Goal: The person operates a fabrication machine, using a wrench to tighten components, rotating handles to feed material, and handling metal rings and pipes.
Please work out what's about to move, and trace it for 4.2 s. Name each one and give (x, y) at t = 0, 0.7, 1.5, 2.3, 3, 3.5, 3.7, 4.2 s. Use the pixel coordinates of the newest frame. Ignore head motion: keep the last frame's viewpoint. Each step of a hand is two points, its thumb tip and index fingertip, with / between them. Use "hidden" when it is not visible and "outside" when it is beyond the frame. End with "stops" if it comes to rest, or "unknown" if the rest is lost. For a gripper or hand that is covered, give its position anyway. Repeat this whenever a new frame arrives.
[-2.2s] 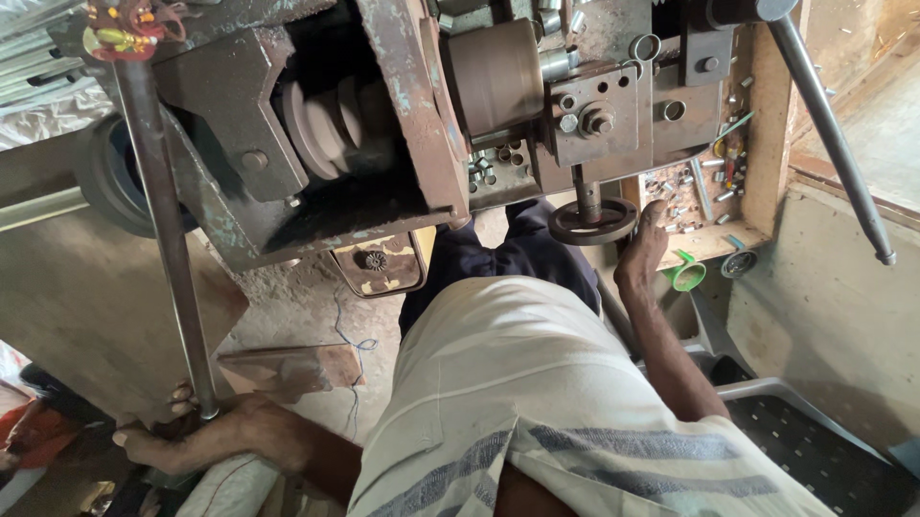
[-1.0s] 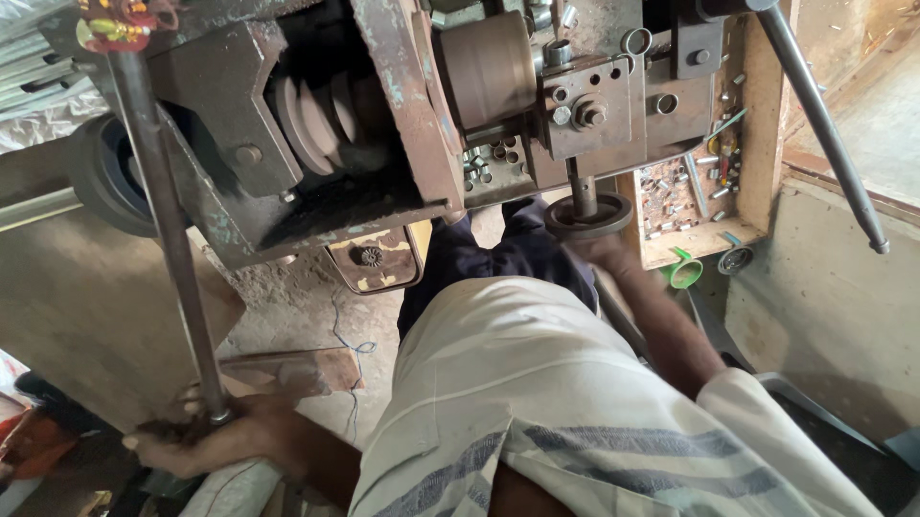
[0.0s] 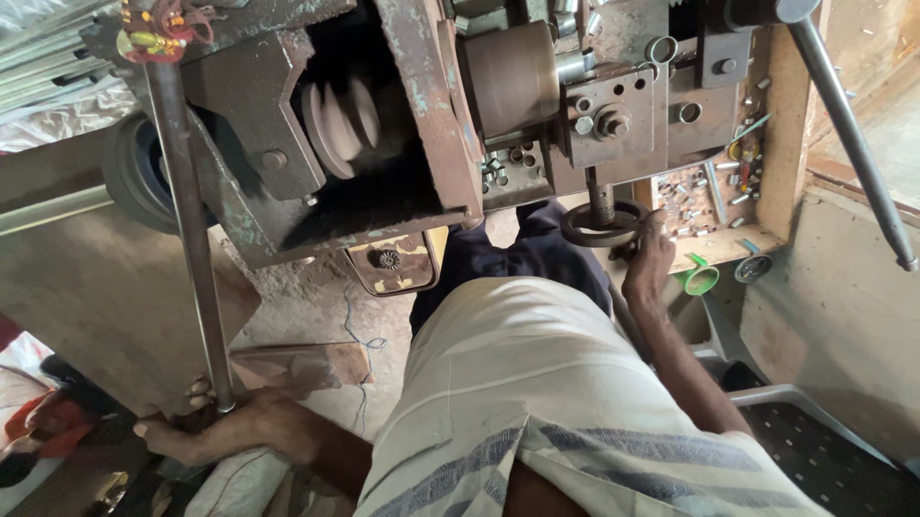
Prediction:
left hand: (149, 434)/(146, 397) (144, 440)/(142, 405) (151, 435)/(140, 402) (143, 436)/(134, 402) (143, 434)/(142, 397) (145, 434)/(143, 399) (144, 427)/(138, 394) (189, 406)/(154, 414)
right hand: (660, 216)/(624, 221) (674, 202)/(626, 218) (592, 244)/(581, 245) (580, 234)/(579, 235) (681, 208)/(643, 236) (658, 212)/(625, 240) (560, 235)/(565, 227) (578, 232)/(580, 229)

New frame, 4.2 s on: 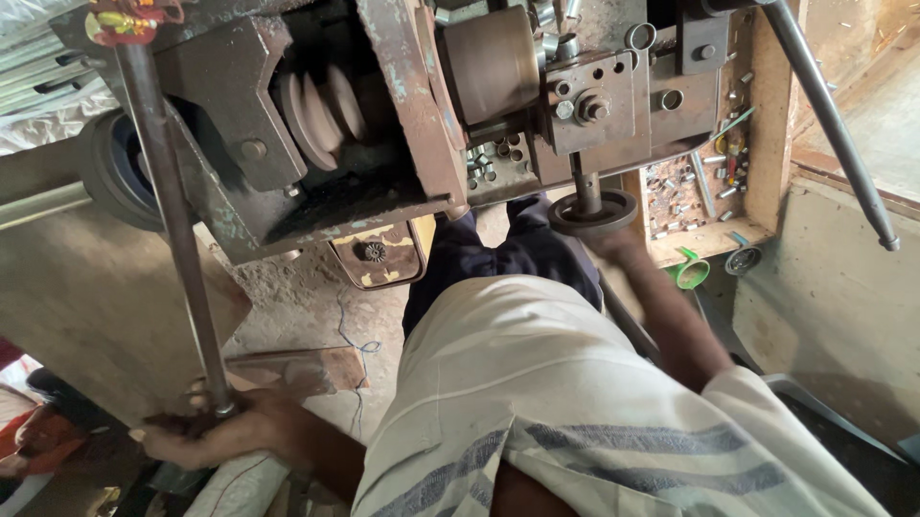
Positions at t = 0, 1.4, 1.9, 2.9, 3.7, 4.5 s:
left hand: (181, 415)/(147, 424) (132, 442)/(141, 408) (145, 442)/(147, 406) (145, 444)/(141, 406) (142, 437)/(140, 402) (142, 439)/(148, 404)
right hand: (569, 228)/(571, 226) (666, 196)/(634, 228) (637, 210)/(612, 235) (562, 238)/(567, 239) (660, 197)/(619, 209) (623, 213)/(607, 238)

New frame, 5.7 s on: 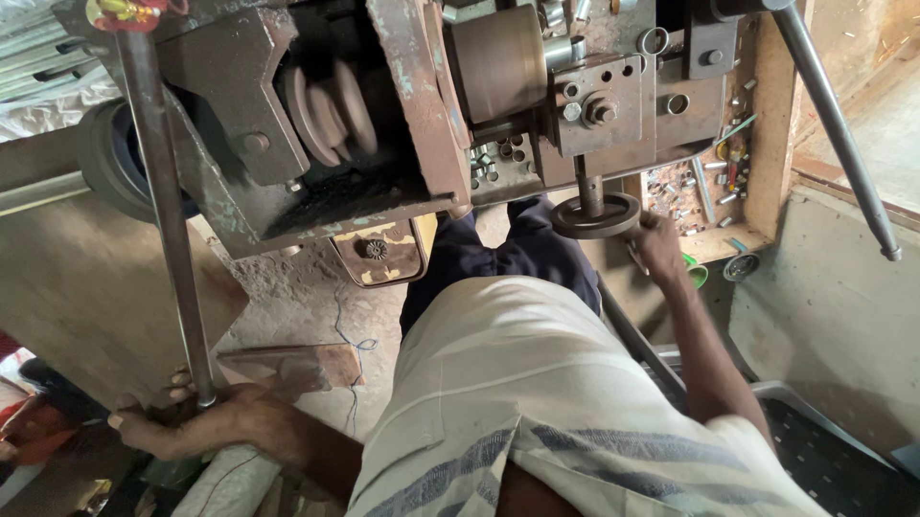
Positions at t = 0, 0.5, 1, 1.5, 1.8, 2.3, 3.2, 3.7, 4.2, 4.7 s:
left hand: (125, 427)/(119, 390) (132, 433)/(128, 394) (135, 434)/(136, 397) (129, 426)/(131, 397) (132, 421)/(127, 392) (144, 422)/(114, 412) (130, 429)/(131, 395) (136, 433)/(136, 398) (124, 427)/(126, 395) (154, 427)/(137, 406)
right hand: (613, 230)/(604, 229) (653, 204)/(614, 211) (672, 192)/(637, 225) (571, 223)/(568, 225) (619, 227)/(609, 226) (564, 223)/(571, 219) (664, 196)/(620, 211) (667, 185)/(622, 209) (583, 214)/(580, 217) (590, 214)/(580, 213)

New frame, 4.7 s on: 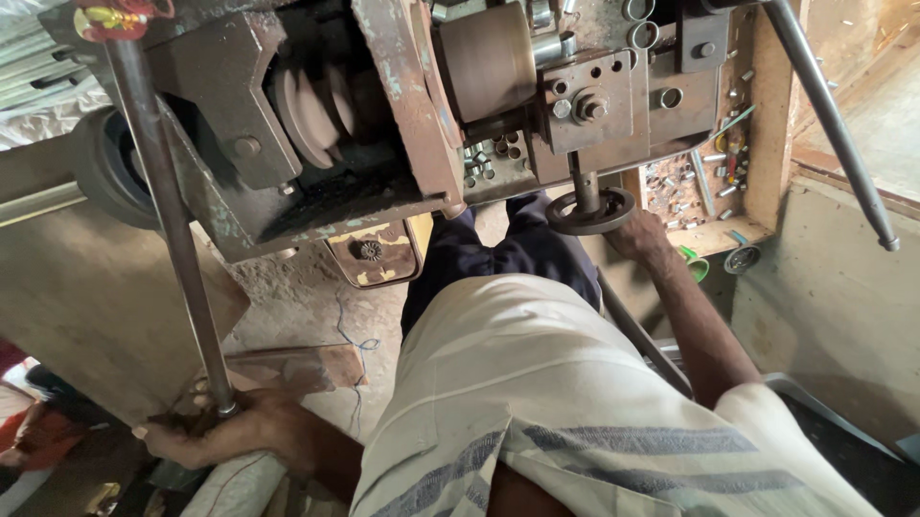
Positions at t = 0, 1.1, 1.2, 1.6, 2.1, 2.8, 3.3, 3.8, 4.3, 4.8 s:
long steel lever: (170, 214) (174, 221) (175, 223) (178, 222) (179, 218) (184, 226) (175, 222) (176, 220) (175, 222) (164, 217)
left hand: (157, 433)/(142, 411) (133, 442)/(137, 405) (135, 444)/(140, 405) (147, 443)/(149, 404) (136, 435)/(139, 400) (160, 426)/(151, 408) (133, 441)/(131, 405) (138, 440)/(143, 403) (144, 447)/(145, 407) (126, 438)/(129, 406)
right hand: (590, 218)/(580, 217) (665, 206)/(623, 221) (668, 204)/(628, 226) (670, 199)/(634, 229) (552, 234)/(560, 229) (575, 235)/(570, 229) (564, 241)/(563, 235) (671, 205)/(633, 232) (671, 195)/(631, 228) (598, 224)/(592, 226)

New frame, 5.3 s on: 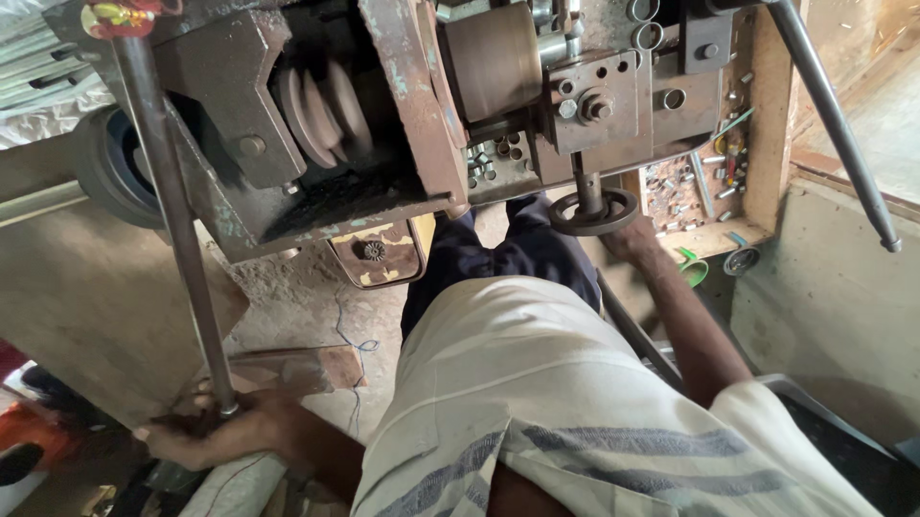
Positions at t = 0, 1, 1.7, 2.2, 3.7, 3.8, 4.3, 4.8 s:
left hand: (186, 404)/(140, 430) (138, 440)/(138, 404) (141, 446)/(144, 405) (141, 443)/(141, 406) (137, 439)/(136, 401) (136, 441)/(143, 400) (131, 437)/(137, 402) (126, 436)/(136, 402)
right hand: (586, 220)/(579, 215) (668, 199)/(623, 219) (629, 213)/(609, 231) (589, 246)/(581, 246) (669, 191)/(631, 218) (669, 190)/(629, 218) (636, 205)/(608, 228) (603, 246)/(588, 256)

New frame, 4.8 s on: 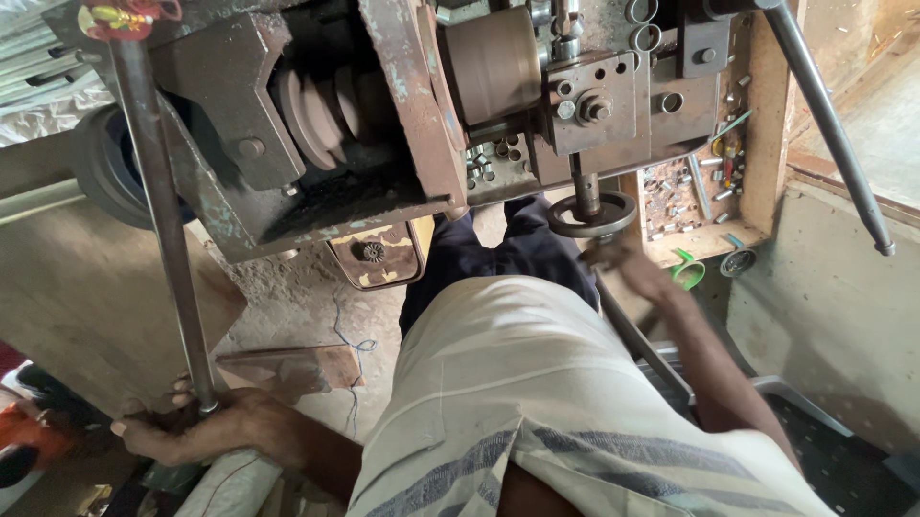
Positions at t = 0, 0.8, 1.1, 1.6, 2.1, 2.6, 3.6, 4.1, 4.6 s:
right hand: (603, 247)/(588, 257) (589, 222)/(587, 214) (621, 211)/(599, 234) (663, 194)/(628, 222) (563, 224)/(565, 236) (548, 235)/(547, 236) (611, 211)/(593, 229) (659, 189)/(628, 222) (657, 184)/(620, 216)

